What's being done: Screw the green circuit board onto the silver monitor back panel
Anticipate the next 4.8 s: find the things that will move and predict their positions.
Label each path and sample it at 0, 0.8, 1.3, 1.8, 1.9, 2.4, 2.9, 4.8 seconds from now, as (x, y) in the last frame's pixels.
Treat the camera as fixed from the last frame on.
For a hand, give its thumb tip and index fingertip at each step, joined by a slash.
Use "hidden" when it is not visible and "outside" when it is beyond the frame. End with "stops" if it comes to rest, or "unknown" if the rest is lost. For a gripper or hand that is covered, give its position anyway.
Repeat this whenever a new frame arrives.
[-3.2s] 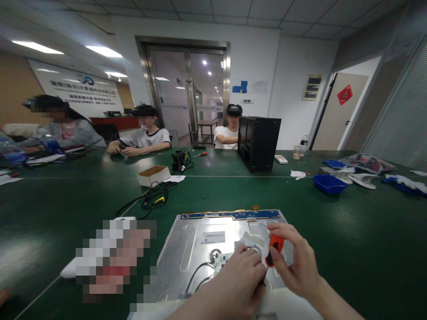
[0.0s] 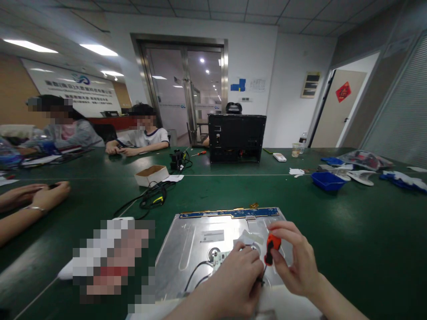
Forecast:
right hand: (276, 251)/(272, 237) (270, 248)/(272, 232) (270, 245)/(271, 236) (270, 251)/(272, 238) (271, 252)/(272, 240) (272, 255)/(274, 243) (271, 253)/(270, 241) (274, 250)/(270, 237)

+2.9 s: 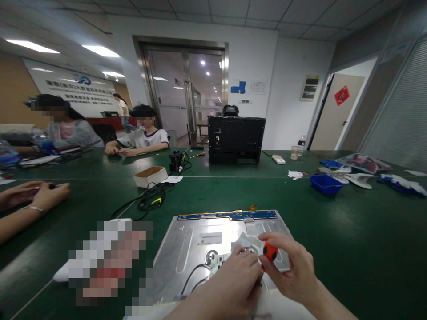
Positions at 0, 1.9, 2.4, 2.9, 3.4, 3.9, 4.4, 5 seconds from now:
right hand: (268, 256)/(267, 244) (272, 253)/(267, 240) (267, 252)/(261, 242) (275, 255)/(265, 239) (274, 255)/(264, 240) (268, 252)/(258, 237) (274, 255)/(263, 239) (271, 254)/(263, 239)

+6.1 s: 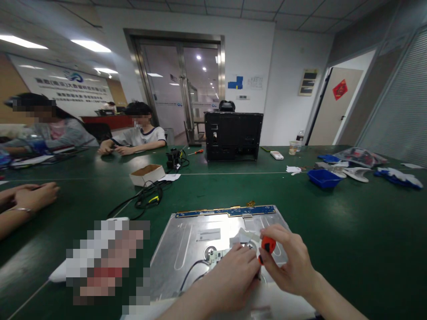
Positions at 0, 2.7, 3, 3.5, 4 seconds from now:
orange and black screwdriver: (267, 248) (309, 255) (326, 250) (348, 244) (361, 233)
silver monitor back panel: (212, 255) (269, 255) (300, 251) (323, 248) (336, 241)
green circuit board: (217, 258) (280, 267) (306, 262) (329, 257) (343, 247)
right hand: (267, 249)/(261, 237) (302, 252)/(299, 253) (312, 244)/(311, 246) (338, 241)/(333, 242) (354, 227)/(350, 230)

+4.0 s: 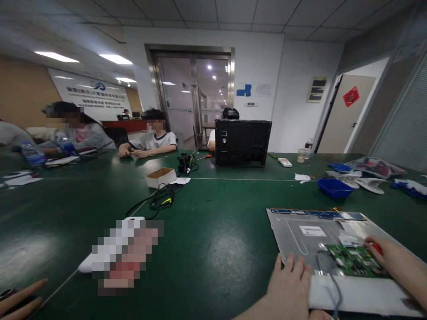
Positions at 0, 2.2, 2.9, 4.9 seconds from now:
orange and black screwdriver: (376, 248) (381, 251) (349, 244) (342, 268)
silver monitor back panel: (348, 253) (368, 242) (371, 241) (372, 247)
green circuit board: (357, 261) (365, 243) (236, 283) (236, 283)
left hand: outside/(310, 267) (363, 294)/(333, 256) (346, 266)/(340, 257) (280, 281)/(278, 278)
right hand: (368, 241)/(364, 244) (364, 249)/(363, 249) (333, 240)/(333, 245) (325, 270)/(327, 260)

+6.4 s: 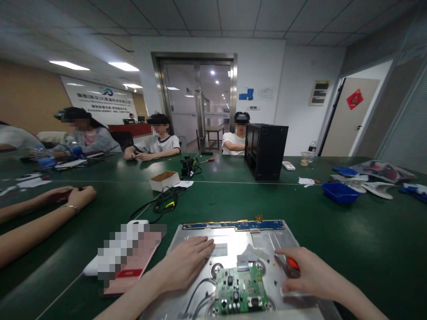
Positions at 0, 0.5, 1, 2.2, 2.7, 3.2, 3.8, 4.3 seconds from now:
orange and black screwdriver: (292, 265) (275, 251) (276, 253) (269, 253) (257, 248) (223, 246) (263, 261) hidden
left hand: (204, 263)/(218, 251) (209, 238)/(207, 249) (206, 265)/(209, 262) (217, 302)/(215, 293) (212, 275)/(212, 275) (207, 252)/(211, 254) (205, 257)/(212, 253) (207, 252)/(211, 249)
right hand: (286, 288)/(275, 253) (271, 267)/(269, 262) (271, 257)/(269, 261) (268, 252)/(261, 254) (257, 249)/(249, 253) (221, 251)/(216, 251) (265, 278)/(247, 262) (263, 281)/(247, 269)

